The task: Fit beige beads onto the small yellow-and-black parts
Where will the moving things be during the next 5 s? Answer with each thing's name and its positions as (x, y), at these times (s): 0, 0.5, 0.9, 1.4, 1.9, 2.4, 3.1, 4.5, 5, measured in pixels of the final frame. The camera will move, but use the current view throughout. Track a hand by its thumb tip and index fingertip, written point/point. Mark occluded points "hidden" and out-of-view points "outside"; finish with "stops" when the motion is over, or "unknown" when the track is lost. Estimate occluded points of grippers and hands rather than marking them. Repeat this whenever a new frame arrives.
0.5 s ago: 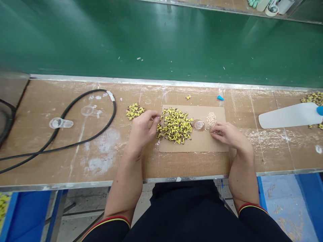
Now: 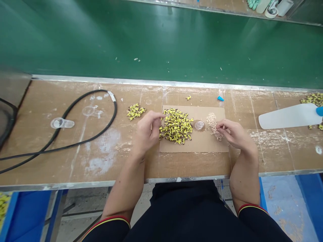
small yellow-and-black part: (165, 116) hidden hidden hidden (178, 121) (179, 125) (181, 127) (195, 139) (195, 138)
beige bead: hidden hidden (198, 141) (194, 142) (204, 124) (203, 126) (204, 125) hidden hidden
left hand: (159, 118)/(165, 120) (190, 138)/(191, 140) (197, 143)/(198, 143) (195, 143)/(193, 147) (175, 124)/(183, 120) (180, 126)/(180, 124) (186, 129)/(179, 127) (197, 140)/(193, 140) (197, 140)/(194, 140)
right hand: (219, 129)/(217, 132) (217, 131)/(211, 133) (200, 144)/(197, 147) (196, 143)/(194, 145) (206, 126)/(203, 128) (204, 126)/(203, 128) (206, 126)/(204, 128) (197, 138)/(198, 141) (196, 138)/(197, 141)

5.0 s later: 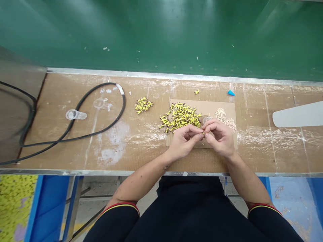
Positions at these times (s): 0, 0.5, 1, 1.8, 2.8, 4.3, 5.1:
small yellow-and-black part: (203, 134) (204, 135) (167, 107) hidden hidden hidden hidden
beige bead: hidden hidden hidden hidden hidden (203, 138) (209, 128)
left hand: (206, 136)/(202, 136) (202, 137)/(203, 140) (164, 109)/(167, 109) (159, 122)/(161, 122) (163, 117)/(165, 119) (205, 140)/(203, 139) (203, 138)/(198, 128)
right hand: (205, 134)/(206, 137) (205, 136)/(206, 139) (212, 136)/(212, 136) (206, 142)/(209, 147) (207, 144)/(207, 148) (206, 139)/(209, 134) (211, 129)/(208, 130)

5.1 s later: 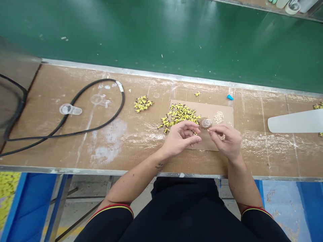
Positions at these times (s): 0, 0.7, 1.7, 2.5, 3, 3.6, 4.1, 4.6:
small yellow-and-black part: (196, 134) (187, 122) (191, 124) (197, 131) (198, 133) (199, 135) stops
beige bead: (208, 130) (210, 124) (216, 127) (201, 137) (201, 135) hidden hidden hidden
left hand: (203, 139)/(197, 130) (188, 120)/(187, 120) (192, 126)/(188, 121) (197, 135)/(198, 131) (198, 134)/(198, 132) (202, 138)/(197, 135) (203, 137)/(198, 136) (202, 138)/(200, 138)
right hand: (210, 131)/(207, 132) (211, 124)/(209, 126) (216, 127)/(215, 128) (204, 139)/(203, 140) (203, 136)/(202, 137) stops

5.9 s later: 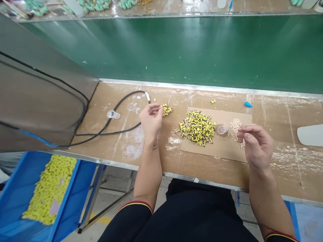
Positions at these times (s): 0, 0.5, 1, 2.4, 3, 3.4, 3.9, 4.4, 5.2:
small yellow-and-black part: hidden hidden (180, 128) hidden hidden hidden (210, 130) (212, 131) (218, 139)
beige bead: hidden hidden hidden (219, 146) (218, 144) (217, 142) (228, 130) (226, 129) (221, 140)
left hand: (163, 109)/(161, 106) (171, 117)/(173, 116) (177, 131)/(179, 131) (215, 147)/(217, 149) (219, 145)/(217, 147) (219, 142)/(215, 144) (209, 131)/(210, 132) (214, 135)/(214, 132) (218, 141)/(219, 139)
right hand: (244, 133)/(243, 132) (239, 133)/(238, 132) (237, 138)/(236, 140) (220, 149)/(223, 147) (218, 145)/(217, 145) (219, 142)/(216, 144) (230, 131)/(228, 133) (227, 130)/(225, 132) (223, 140)/(222, 142)

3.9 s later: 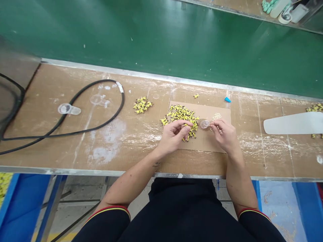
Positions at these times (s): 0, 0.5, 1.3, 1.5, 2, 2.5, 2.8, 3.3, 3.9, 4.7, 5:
small yellow-and-black part: (192, 126) (195, 127) (200, 135) (200, 136) (200, 134) (190, 126) (184, 121) (174, 113) hidden hidden hidden
beige bead: (209, 125) (208, 125) (204, 135) hidden hidden hidden hidden hidden hidden hidden hidden
left hand: (192, 127)/(193, 128) (196, 131)/(196, 128) (200, 136)/(202, 134) (199, 136)/(203, 135) (198, 136)/(203, 134) (196, 136)/(204, 131) (195, 136)/(202, 130) (174, 118)/(175, 116) (163, 124)/(170, 119) (170, 117)/(170, 115) (173, 118)/(173, 115)
right hand: (211, 126)/(209, 128) (209, 125)/(207, 127) (205, 135)/(204, 137) (204, 135)/(203, 138) (202, 134)/(202, 138) (200, 135)/(201, 139) (199, 135)/(200, 140) (221, 128)/(217, 123) (218, 130)/(217, 126) (220, 132)/(217, 133) (218, 135)/(216, 137)

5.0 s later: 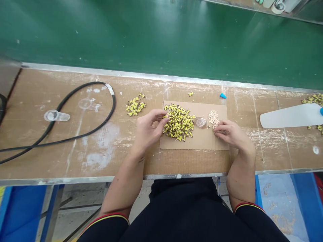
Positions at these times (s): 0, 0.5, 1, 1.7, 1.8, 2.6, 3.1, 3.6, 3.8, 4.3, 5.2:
small yellow-and-black part: (167, 116) (166, 115) (166, 116) (165, 116) (167, 118) hidden hidden hidden hidden hidden (185, 128)
beige bead: hidden hidden hidden hidden hidden hidden (211, 131) (200, 143) (199, 143) (197, 141) (206, 123)
left hand: (168, 119)/(167, 115) (164, 118)/(168, 116) (165, 118)/(167, 119) (163, 117)/(167, 117) (166, 119)/(168, 120) (187, 133)/(195, 133) (195, 138)/(199, 140) (198, 142)/(200, 143) (198, 143)/(200, 144) (193, 141)/(196, 142) (182, 131)/(187, 126)
right hand: (215, 133)/(213, 135) (218, 129)/(217, 133) (218, 128)/(216, 131) (223, 126)/(219, 127) (223, 126)/(219, 127) (221, 127)/(220, 130) (213, 133)/(210, 135) (198, 145)/(204, 140) (197, 145)/(203, 142) (195, 144)/(196, 142) (209, 124)/(207, 126)

